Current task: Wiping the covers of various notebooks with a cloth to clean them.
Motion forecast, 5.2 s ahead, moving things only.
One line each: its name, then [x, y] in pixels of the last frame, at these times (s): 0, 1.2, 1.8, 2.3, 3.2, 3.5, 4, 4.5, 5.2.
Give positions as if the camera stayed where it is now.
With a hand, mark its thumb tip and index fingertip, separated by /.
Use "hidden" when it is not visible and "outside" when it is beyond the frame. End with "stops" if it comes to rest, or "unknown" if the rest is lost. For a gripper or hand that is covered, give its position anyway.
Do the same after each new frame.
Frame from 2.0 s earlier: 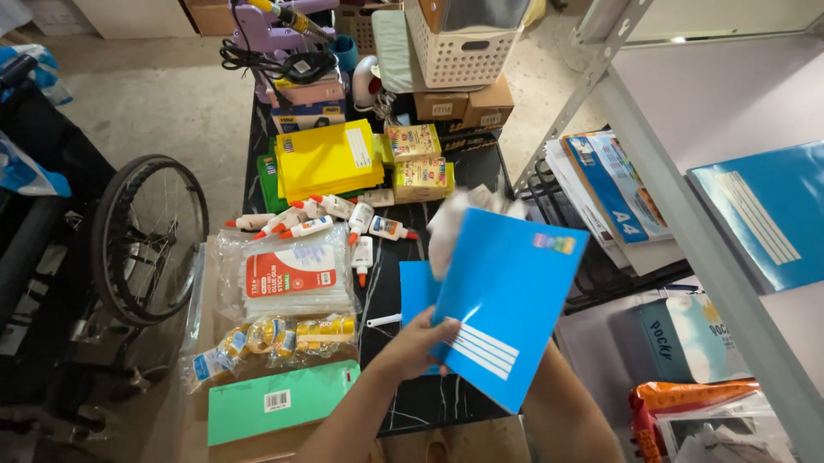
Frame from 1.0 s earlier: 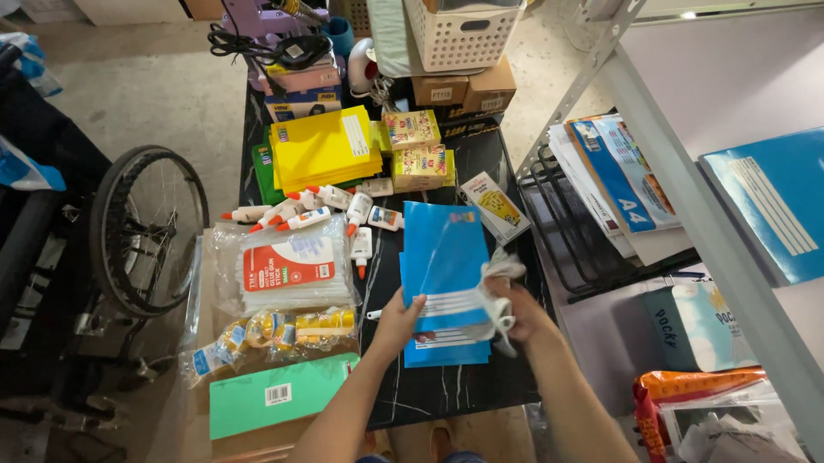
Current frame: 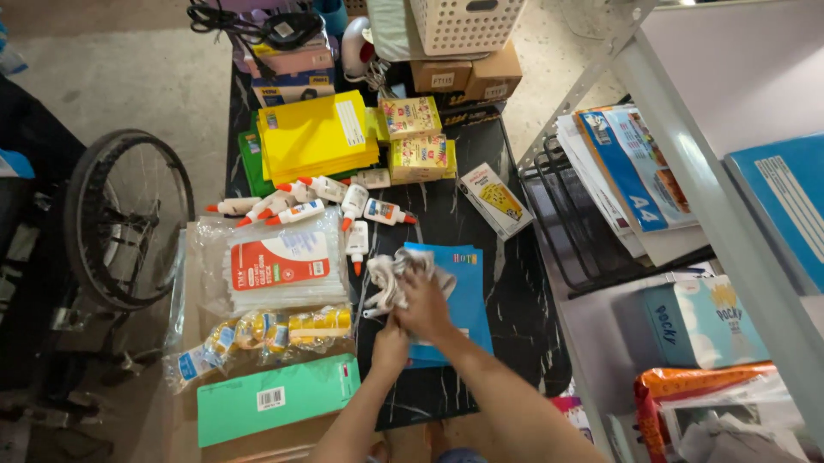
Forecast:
striped white cloth: [402, 278] [415, 328] [408, 294] [391, 262] [474, 289] [442, 315] [530, 265] outside [798, 255]
blue notebook: [448, 298] [419, 280] [402, 273] [404, 306] [435, 253] [444, 253] [503, 188] outside outside
left hand: [401, 320]/[396, 305] [396, 292]/[431, 300] [395, 304]/[411, 303] [403, 312]/[408, 304] [417, 276]/[390, 265] [414, 267]/[449, 278] [453, 199]/[443, 185] outside [766, 137]/[762, 133]
right hand: [394, 305]/[400, 274] [415, 362]/[419, 312] [403, 306]/[416, 267] [388, 274]/[394, 248] [465, 304]/[473, 286] [446, 315]/[444, 290] [560, 256]/[566, 230] outside outside

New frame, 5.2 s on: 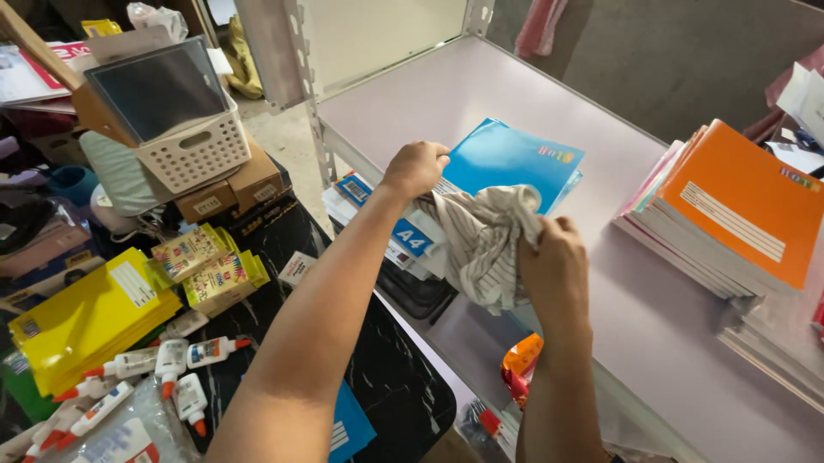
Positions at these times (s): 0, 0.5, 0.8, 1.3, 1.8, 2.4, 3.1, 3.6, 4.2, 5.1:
striped white cloth: [487, 242] [386, 268] [315, 349] [276, 395] [277, 412] [307, 360] [303, 414] [350, 416] [302, 420] [296, 361]
blue notebook: [509, 170] [480, 198] stops
blue notebook: [350, 422] [350, 422] [350, 422] [350, 422] [350, 422] [350, 422] [350, 422] [313, 374] [280, 357] [311, 394]
left hand: [448, 157]/[448, 153] [401, 161]/[400, 158] [265, 345]/[260, 339] [307, 458]/outside [268, 453]/[266, 455] [285, 440]/[268, 454] [278, 451]/[272, 453] [285, 422]/[276, 414] [257, 409]/[286, 378] [312, 423]/[310, 412]
right hand: [521, 235]/[521, 220] [414, 268]/[403, 227] [329, 336]/[319, 317] [270, 429]/[249, 407] [269, 447]/[243, 430] [294, 376]/[277, 351] [293, 437]/[279, 408] [338, 428]/[323, 401] [311, 435]/[295, 401] [274, 438]/[262, 408]

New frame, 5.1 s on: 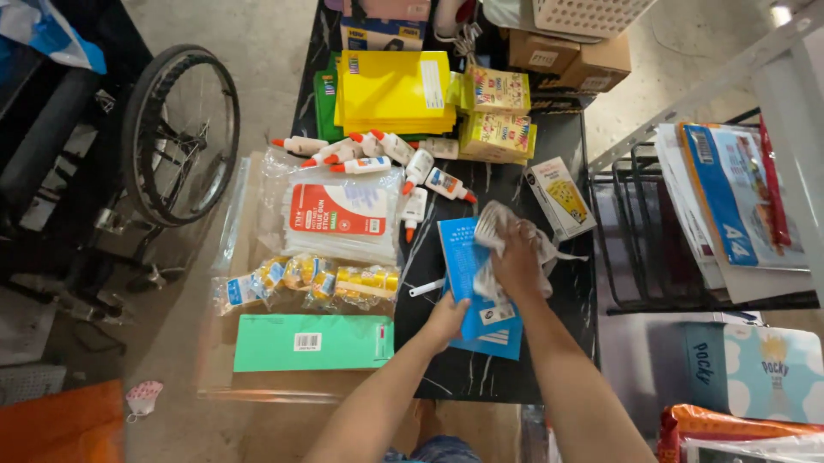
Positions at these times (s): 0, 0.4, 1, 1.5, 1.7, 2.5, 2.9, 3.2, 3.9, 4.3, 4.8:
striped white cloth: [512, 251] [482, 250] [506, 257] [488, 306] [523, 258] [484, 255] [494, 278] [529, 316] [560, 344] [483, 284] [493, 283]
blue notebook: [474, 277] [482, 287] [481, 269] [491, 266] [478, 268] [486, 271] [485, 266] [495, 272] [525, 285] [503, 274] [503, 275]
left hand: [471, 300]/[472, 290] [466, 293]/[472, 289] [456, 281]/[465, 288] [460, 281]/[472, 286] [457, 284]/[467, 285] [457, 288]/[460, 284] [456, 292]/[463, 287] [463, 288]/[475, 288] [489, 294]/[487, 288] [455, 285]/[462, 276] [464, 298]/[464, 286]
right hand: [452, 288]/[460, 260] [465, 272]/[460, 241] [481, 257]/[493, 231] [465, 309]/[479, 281] [493, 256]/[505, 232] [454, 263]/[462, 237] [471, 288]/[487, 256] [491, 321]/[512, 289] [558, 308]/[554, 305] [461, 295]/[468, 266] [470, 302]/[477, 271]

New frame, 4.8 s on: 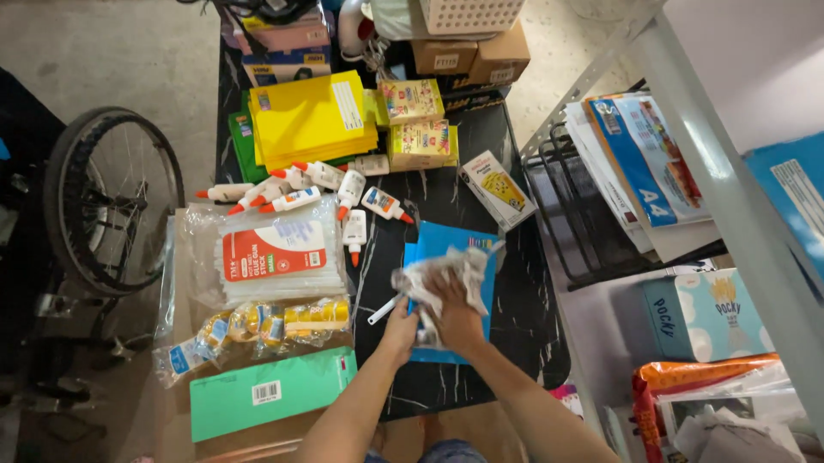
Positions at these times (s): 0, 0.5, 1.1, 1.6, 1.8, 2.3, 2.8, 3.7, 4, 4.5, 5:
striped white cloth: [445, 286] [487, 318] outside outside outside [749, 294] [445, 322] [450, 261] [440, 290] [467, 244] [466, 243]
blue notebook: [451, 277] [443, 275] outside outside outside stops
blue notebook: [443, 349] [443, 349] [443, 349] [443, 349] [443, 349] [443, 349] [443, 349] [443, 349] [442, 281] stops
left hand: [424, 307]/[424, 294] [420, 301]/[409, 285] [814, 138]/[787, 126] [809, 131]/[785, 127] [803, 130]/[782, 129] [513, 204]/[510, 183] [412, 342]/[406, 321] [428, 363]/[411, 314] [423, 324]/[412, 295] [423, 305]/[420, 285] [425, 310]/[421, 283]
right hand: [428, 310]/[429, 278] [470, 319]/[484, 294] outside outside outside [739, 295]/[800, 285] [422, 343]/[418, 312] [437, 266]/[431, 240] [427, 306]/[420, 277] [444, 254]/[439, 236] [446, 251]/[449, 223]

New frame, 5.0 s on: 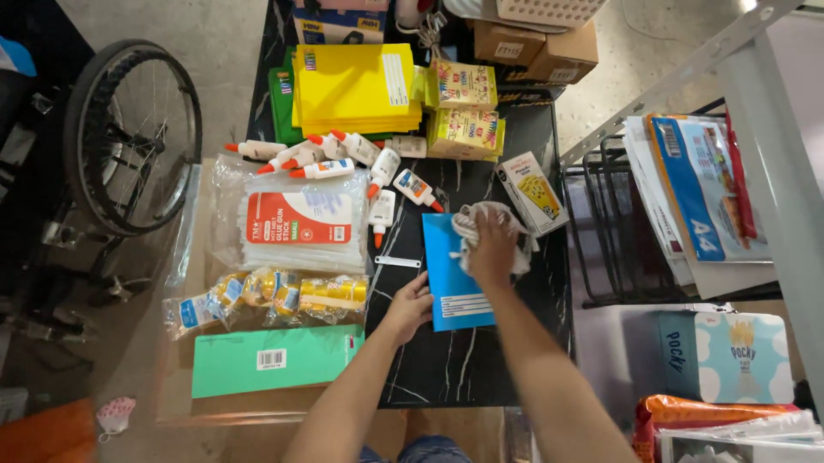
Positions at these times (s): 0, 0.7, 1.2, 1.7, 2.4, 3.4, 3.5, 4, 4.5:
striped white cloth: [489, 237] [440, 254] [483, 294] [577, 292] [471, 272] [457, 287] [453, 277] [540, 296] [480, 305]
blue notebook: [463, 270] [468, 270] [465, 274] [510, 241] [453, 288] [480, 291] [500, 303] [523, 307] outside
left hand: [435, 297]/[434, 269] [432, 295]/[435, 277] [438, 294]/[439, 267] [459, 267]/[463, 239] [427, 286]/[429, 279] [435, 274]/[444, 277] [433, 265]/[457, 279] [440, 279]/[430, 262] [458, 216]/[452, 195]
right hand: [467, 241]/[476, 214] [441, 262]/[434, 236] [462, 306]/[471, 276] [563, 280]/[551, 273] [438, 279]/[454, 248] [448, 296]/[462, 269] [441, 287]/[447, 276] [515, 283]/[506, 277] [464, 321]/[481, 285]

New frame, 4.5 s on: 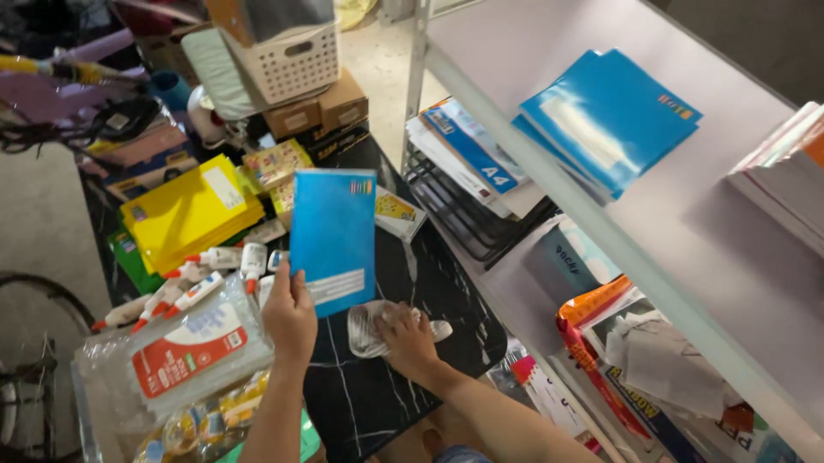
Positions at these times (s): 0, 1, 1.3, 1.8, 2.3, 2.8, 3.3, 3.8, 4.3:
striped white cloth: [384, 328] [463, 305] stops
blue notebook: [332, 239] [626, 118] [699, 69] [688, 78] [704, 114] [729, 143] [778, 130] outside outside
stack of blue notebooks: [605, 130] [585, 135] [650, 85] [657, 93] [676, 124] [687, 150] [734, 137] outside outside
left hand: [300, 273]/[287, 260] [601, 74]/[561, 84] [644, 54]/[633, 41] [626, 87]/[607, 50] [626, 126]/[607, 86] [653, 163]/[647, 105] [669, 162]/[664, 101] outside outside/[809, 111]
right hand: [384, 349]/[377, 312] [702, 130]/[684, 126] [744, 82]/[728, 84] [685, 124]/[720, 105] [699, 181]/[752, 152] [714, 226]/[769, 198] [738, 235]/[787, 209] outside outside

